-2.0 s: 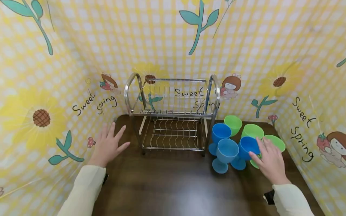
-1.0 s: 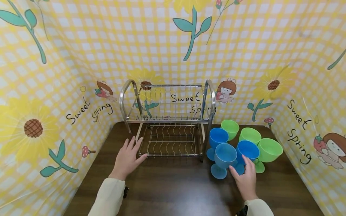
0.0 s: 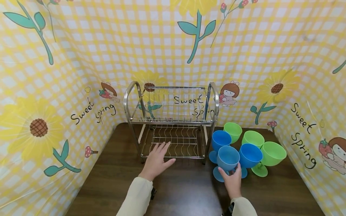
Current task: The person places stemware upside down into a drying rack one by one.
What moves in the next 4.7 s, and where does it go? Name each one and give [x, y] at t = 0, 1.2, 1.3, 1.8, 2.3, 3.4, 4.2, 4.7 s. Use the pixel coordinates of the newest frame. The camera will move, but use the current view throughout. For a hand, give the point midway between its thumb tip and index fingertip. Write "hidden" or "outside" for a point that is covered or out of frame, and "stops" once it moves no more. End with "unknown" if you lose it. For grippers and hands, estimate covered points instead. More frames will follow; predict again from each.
light blue plastic goblet: [227, 161] [222, 163] [220, 164] [208, 167] [201, 169] [198, 167] [199, 158] [204, 158]
left hand: [167, 150] [184, 153] [184, 153] [187, 159] [188, 162] [187, 165] [182, 162] [187, 167]
right hand: [222, 162] [217, 162] [216, 163] [204, 167] [197, 170] [194, 167] [206, 157] [204, 154]

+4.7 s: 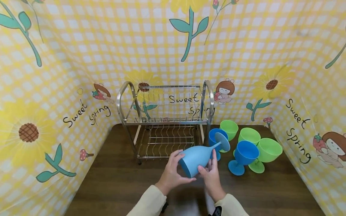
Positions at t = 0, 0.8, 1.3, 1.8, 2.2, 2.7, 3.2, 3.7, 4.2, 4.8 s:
light blue plastic goblet: [201, 157] [201, 159] [200, 159] [196, 152] [195, 140] [196, 117] [196, 100] [189, 93] stops
left hand: [184, 167] [183, 171] [165, 156] [122, 134] [121, 132] [125, 130] stops
right hand: [200, 153] [198, 155] [198, 156] [193, 150] [190, 138] [192, 117] [190, 99] [183, 92] [181, 94] [181, 96]

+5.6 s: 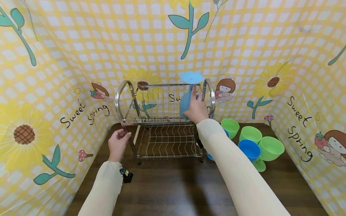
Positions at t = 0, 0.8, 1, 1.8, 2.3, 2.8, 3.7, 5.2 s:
blue plastic goblet: [249, 151] [249, 151] [249, 151] [249, 151] [249, 151] [249, 151] [248, 156] [224, 161]
left hand: [124, 131] [124, 131] [124, 131] [124, 135] [141, 149] [162, 151] [181, 152] [206, 153]
right hand: [183, 98] [183, 99] [182, 99] [174, 108] [190, 131] [227, 138] [248, 150] [219, 159]

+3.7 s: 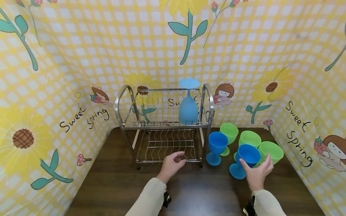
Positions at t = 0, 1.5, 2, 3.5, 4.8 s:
blue plastic goblet: [246, 160] [223, 165] [206, 165] [197, 163] [199, 157]
left hand: [180, 156] [205, 157] [199, 158] [179, 163] [178, 161]
right hand: [248, 154] [218, 164] [202, 165] [192, 166] [195, 155]

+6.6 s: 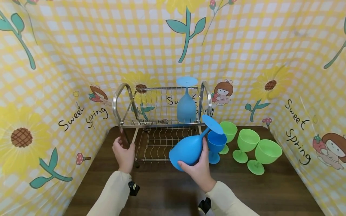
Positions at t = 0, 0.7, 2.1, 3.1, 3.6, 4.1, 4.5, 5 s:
blue plastic goblet: [192, 147] [185, 133] [171, 98] [163, 96] [161, 102] [161, 104] stops
right hand: [186, 145] [179, 131] [164, 98] [157, 97] [155, 101] stops

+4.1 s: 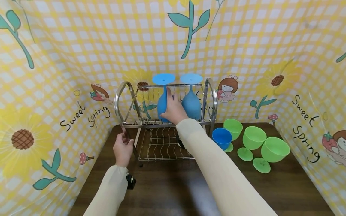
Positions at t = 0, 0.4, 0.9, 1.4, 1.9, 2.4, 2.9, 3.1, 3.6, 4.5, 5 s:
left hand: [124, 137] [125, 137] [125, 137] [125, 137] [125, 140] [132, 148] [143, 148] [152, 149] [180, 149] [187, 150] [187, 150]
right hand: [158, 101] [158, 101] [158, 101] [156, 100] [162, 113] [178, 123] [204, 127] [214, 128] [232, 130] [218, 140] [213, 141]

